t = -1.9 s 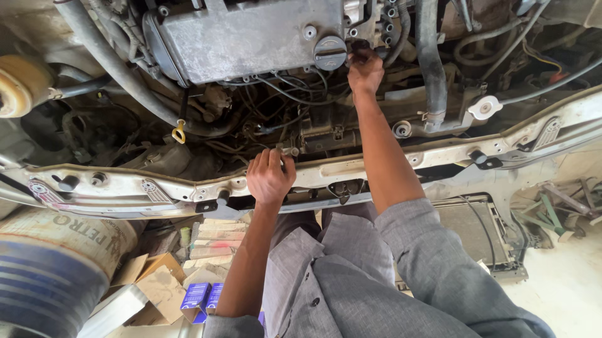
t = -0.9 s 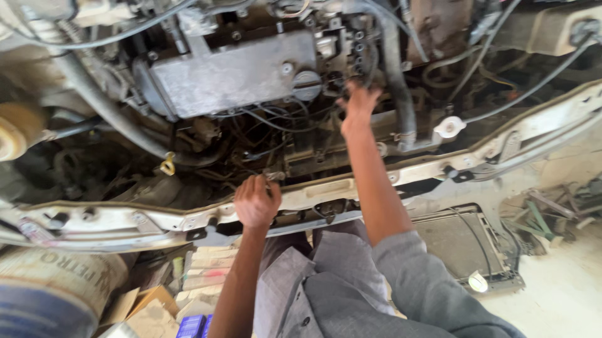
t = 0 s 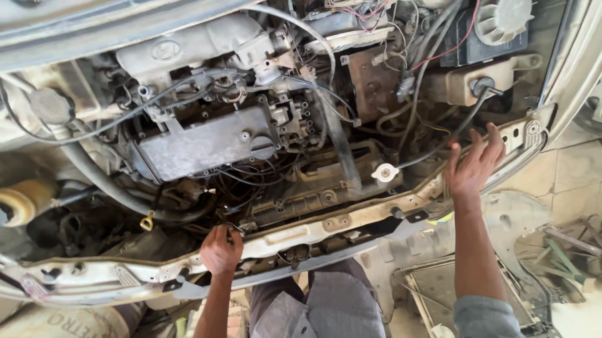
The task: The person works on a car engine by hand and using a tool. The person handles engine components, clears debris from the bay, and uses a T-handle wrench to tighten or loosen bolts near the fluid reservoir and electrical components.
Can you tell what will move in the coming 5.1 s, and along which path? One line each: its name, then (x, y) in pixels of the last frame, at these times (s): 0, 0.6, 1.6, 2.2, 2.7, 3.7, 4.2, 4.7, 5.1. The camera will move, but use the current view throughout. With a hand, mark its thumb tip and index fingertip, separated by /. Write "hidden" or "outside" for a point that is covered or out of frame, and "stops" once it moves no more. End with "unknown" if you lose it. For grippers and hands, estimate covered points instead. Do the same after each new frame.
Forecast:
round grey finned plastic cap: (503, 19) (503, 19) (503, 19) (503, 19) (503, 19) (503, 19) (496, 11) (477, 20) (455, 20)
left hand: (229, 229)/(229, 230) (225, 231)/(225, 233) (212, 234)/(214, 230) (303, 114)/(303, 103) (341, 25)/outside (449, 30)/(450, 13) (462, 21)/(459, 8) (471, 35)/(452, 25) (443, 33)/(422, 36)
right hand: (455, 142)/(473, 129) (451, 134)/(466, 121) (448, 136)/(466, 119) (447, 133)/(465, 115) (448, 133)/(466, 115) (447, 134)/(463, 117) stops

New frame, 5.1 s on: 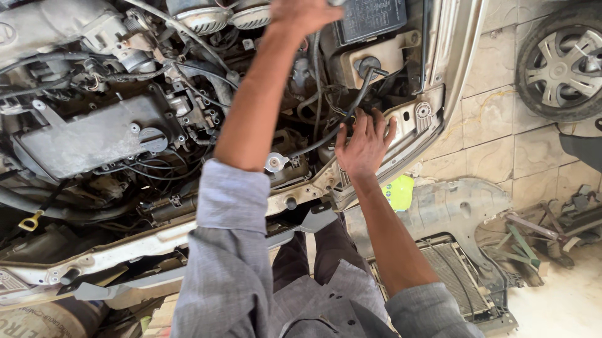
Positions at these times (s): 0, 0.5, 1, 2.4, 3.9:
round grey finned plastic cap: (335, 3) (270, 121) (200, 188) stops
left hand: (339, 15)/(320, 19) (288, 140)/(267, 101) (227, 181)/(178, 181) stops
right hand: (344, 125)/(358, 108) (342, 125)/(356, 109) (340, 125)/(357, 109) (376, 47)/outside (367, 66)/(364, 42)

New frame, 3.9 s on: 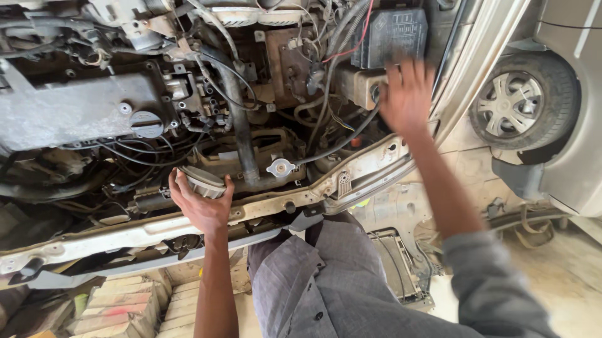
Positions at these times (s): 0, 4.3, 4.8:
round grey finned plastic cap: (202, 181) (209, 172) (215, 173)
left hand: (226, 177)/(179, 172) (231, 168)/(184, 159) (236, 168)/(188, 159)

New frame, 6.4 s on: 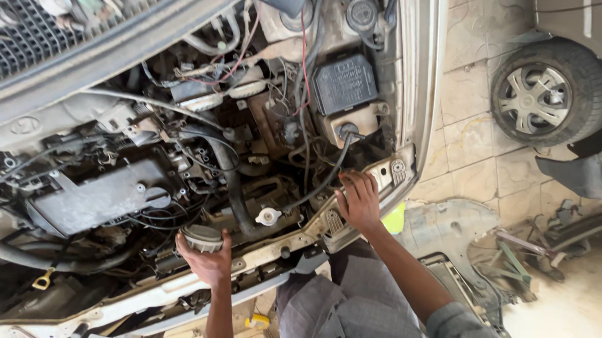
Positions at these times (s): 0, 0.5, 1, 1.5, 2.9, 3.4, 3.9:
right hand: (337, 191)/(342, 177) (331, 194)/(340, 178) (329, 195)/(340, 179) (328, 189)/(341, 177) (328, 180)/(339, 178) (325, 175)/(334, 171) (323, 176)/(332, 172)

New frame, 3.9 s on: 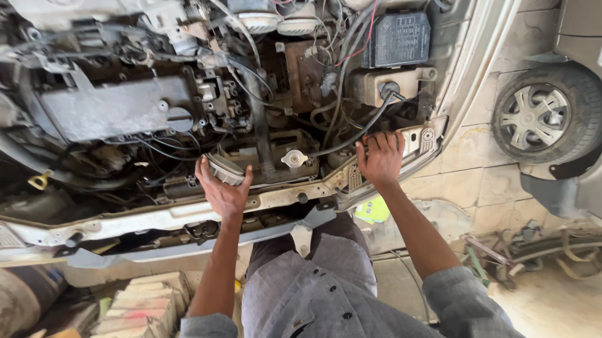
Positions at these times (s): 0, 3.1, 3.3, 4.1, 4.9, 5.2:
T-handle socket wrench: hidden hidden outside (343, 71) (348, 85) (350, 87)
left hand: (248, 168)/(203, 158) outside outside (318, 71)/(309, 71) (325, 88)/(316, 88) (328, 89)/(317, 90)

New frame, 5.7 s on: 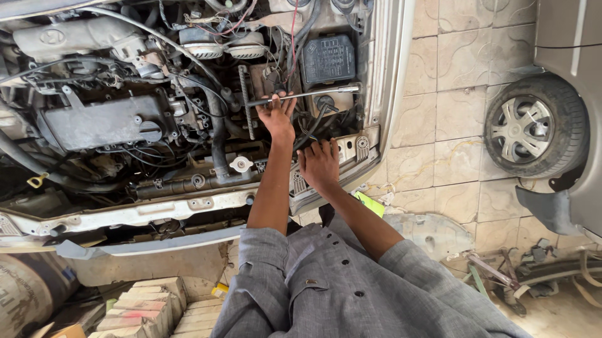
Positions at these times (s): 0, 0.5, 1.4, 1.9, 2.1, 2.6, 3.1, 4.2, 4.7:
T-handle socket wrench: (299, 95) (300, 96) (297, 102) (295, 109) (293, 107) (293, 105) (288, 99) stops
left hand: (276, 96)/(269, 98) (279, 97)/(272, 98) (281, 113)/(276, 105) (239, 138)/(243, 104) (247, 128)/(244, 96) (259, 122)/(248, 108) (244, 84)/(234, 100) (234, 96)/(244, 92) (236, 100)/(238, 93)
right hand: (299, 152)/(309, 155) (299, 153)/(308, 155) (305, 103)/(311, 99) (303, 110)/(309, 105) (300, 107)/(310, 105) (298, 105)/(307, 99) (307, 98)/(310, 91) (299, 99)/(298, 94) (300, 100)/(302, 93)

